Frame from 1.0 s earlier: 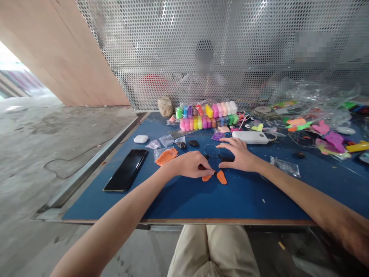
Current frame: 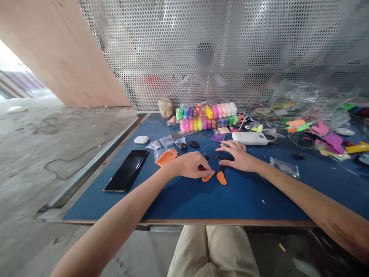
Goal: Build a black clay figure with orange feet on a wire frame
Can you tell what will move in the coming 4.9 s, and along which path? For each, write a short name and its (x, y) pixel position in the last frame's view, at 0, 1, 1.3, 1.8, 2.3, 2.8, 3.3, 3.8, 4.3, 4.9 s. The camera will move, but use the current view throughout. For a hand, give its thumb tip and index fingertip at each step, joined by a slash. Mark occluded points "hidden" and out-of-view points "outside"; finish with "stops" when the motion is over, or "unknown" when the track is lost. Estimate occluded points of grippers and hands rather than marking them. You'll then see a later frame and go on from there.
wire frame figure with black clay and orange feet: (215, 165) (218, 164) (223, 156) (222, 153) stops
left hand: (213, 175)/(210, 179) (210, 166)/(209, 168) (212, 150)/(213, 148) (211, 146)/(210, 145) (214, 149)/(212, 149) (211, 147)/(209, 150) (211, 147)/(208, 151) stops
right hand: (219, 162)/(217, 151) (229, 169)/(218, 170) (228, 167)/(220, 165) (235, 158)/(227, 163) (233, 154)/(237, 162) (227, 152)/(223, 146) (226, 149)/(225, 148) (224, 149)/(227, 146) (227, 147)/(226, 149) (231, 147)/(226, 152)

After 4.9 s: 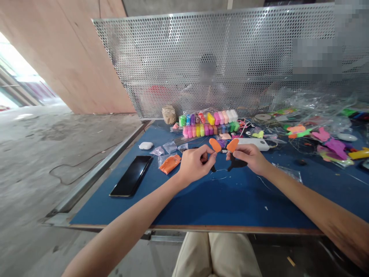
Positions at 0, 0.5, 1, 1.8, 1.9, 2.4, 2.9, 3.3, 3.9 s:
left hand: (215, 155)/(211, 159) (215, 154)/(211, 158) (213, 153)/(211, 156) (214, 153)/(213, 154) (214, 153)/(213, 154) (213, 150)/(211, 153) (212, 154)/(216, 152) (207, 151)/(213, 150) (211, 154)/(209, 140)
right hand: (232, 153)/(228, 157) (231, 154)/(228, 157) (234, 155)/(226, 159) (233, 160)/(231, 171) (233, 162)/(231, 173) (227, 155)/(226, 147) (234, 151)/(232, 146) (239, 155)/(229, 155) (241, 157)/(235, 152)

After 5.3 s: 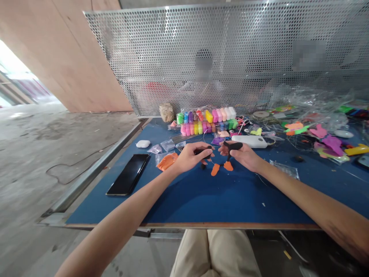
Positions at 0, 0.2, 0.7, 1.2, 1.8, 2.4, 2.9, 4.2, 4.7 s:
wire frame figure with black clay and orange feet: (221, 155) (220, 154) (221, 146) (220, 151) (219, 156) (219, 153) (221, 158) (223, 153) (223, 157)
left hand: (213, 151)/(214, 152) (214, 153)/(215, 154) (211, 147)/(211, 146) (217, 155)/(216, 140) (216, 158)/(217, 155) (218, 151)/(213, 146) (218, 154)/(222, 145) (219, 154)/(221, 149) (224, 166)/(228, 157)
right hand: (229, 153)/(224, 146) (229, 150)/(226, 149) (228, 150)/(224, 149) (227, 152)/(224, 149) (224, 160)/(217, 155) (229, 150)/(230, 135) (225, 151)/(224, 154) (229, 158)/(226, 152) (229, 159)/(228, 157)

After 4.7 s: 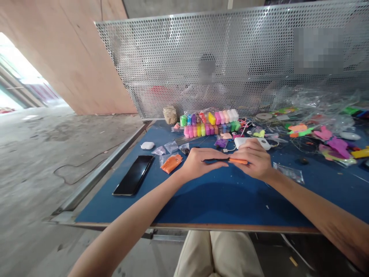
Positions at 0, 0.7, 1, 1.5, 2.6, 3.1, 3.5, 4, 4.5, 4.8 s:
wire frame figure with black clay and orange feet: (227, 158) (224, 156) (223, 156) (222, 154) (216, 155) (216, 155) (215, 152) (216, 154) (217, 157) (220, 165)
left hand: (227, 167)/(231, 159) (225, 160)/(224, 152) (221, 154)/(221, 145) (219, 150)/(217, 151) (214, 145)/(210, 152) (214, 145)/(211, 150) (215, 147)/(211, 153) (213, 145)/(212, 149) (214, 145)/(211, 149) (217, 152)/(214, 157)
right hand: (232, 160)/(231, 158) (232, 157)/(232, 153) (231, 153)/(229, 156) (232, 148)/(229, 142) (219, 149)/(216, 146) (218, 149)/(215, 145) (218, 150)/(217, 146) (217, 151)/(216, 146) (223, 142)/(219, 145) (223, 152)/(222, 165)

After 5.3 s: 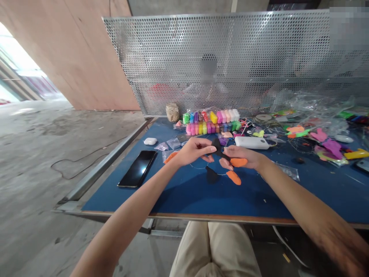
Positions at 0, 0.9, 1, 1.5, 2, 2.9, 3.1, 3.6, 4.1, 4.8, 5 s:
wire frame figure with black clay and orange feet: (220, 162) (220, 161) (219, 162) (218, 159) (219, 160) (217, 153) (218, 153) (217, 147) (215, 144) (221, 147) (221, 148)
left hand: (218, 150)/(215, 153) (219, 152)/(210, 156) (219, 152)/(211, 156) (219, 147)/(213, 153) (221, 149)/(214, 155) (218, 151)/(219, 147) (217, 151)/(217, 147) (217, 148)/(217, 144) (212, 137)/(212, 138) (216, 141)/(219, 142) (217, 141)/(219, 143)
right hand: (224, 151)/(228, 168) (220, 154)/(220, 164) (220, 156)/(219, 165) (220, 147)/(220, 154) (219, 153)/(220, 159) (219, 151)/(217, 148) (219, 153)/(218, 145) (220, 148)/(219, 143) (226, 138)/(222, 134) (226, 138)/(227, 148) (225, 138)/(226, 149)

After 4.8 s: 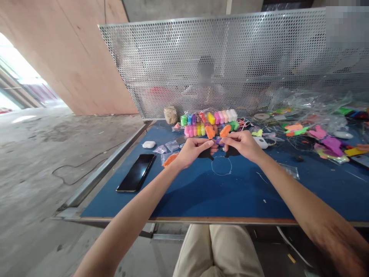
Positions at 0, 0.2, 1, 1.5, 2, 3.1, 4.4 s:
wire frame figure with black clay and orange feet: (219, 148) (218, 149) (207, 141) (209, 145) (210, 145) (209, 146) (215, 151)
left hand: (213, 142)/(217, 143) (214, 143)/(216, 145) (203, 135)/(202, 137) (204, 139)/(204, 141) (206, 139)/(207, 141) (207, 140)/(207, 142) (214, 147)/(211, 144)
right hand: (223, 139)/(225, 149) (222, 139)/(224, 150) (219, 148)/(218, 145) (229, 131)/(224, 131) (221, 137)/(220, 136) (218, 140)/(214, 140) (215, 143)/(213, 142)

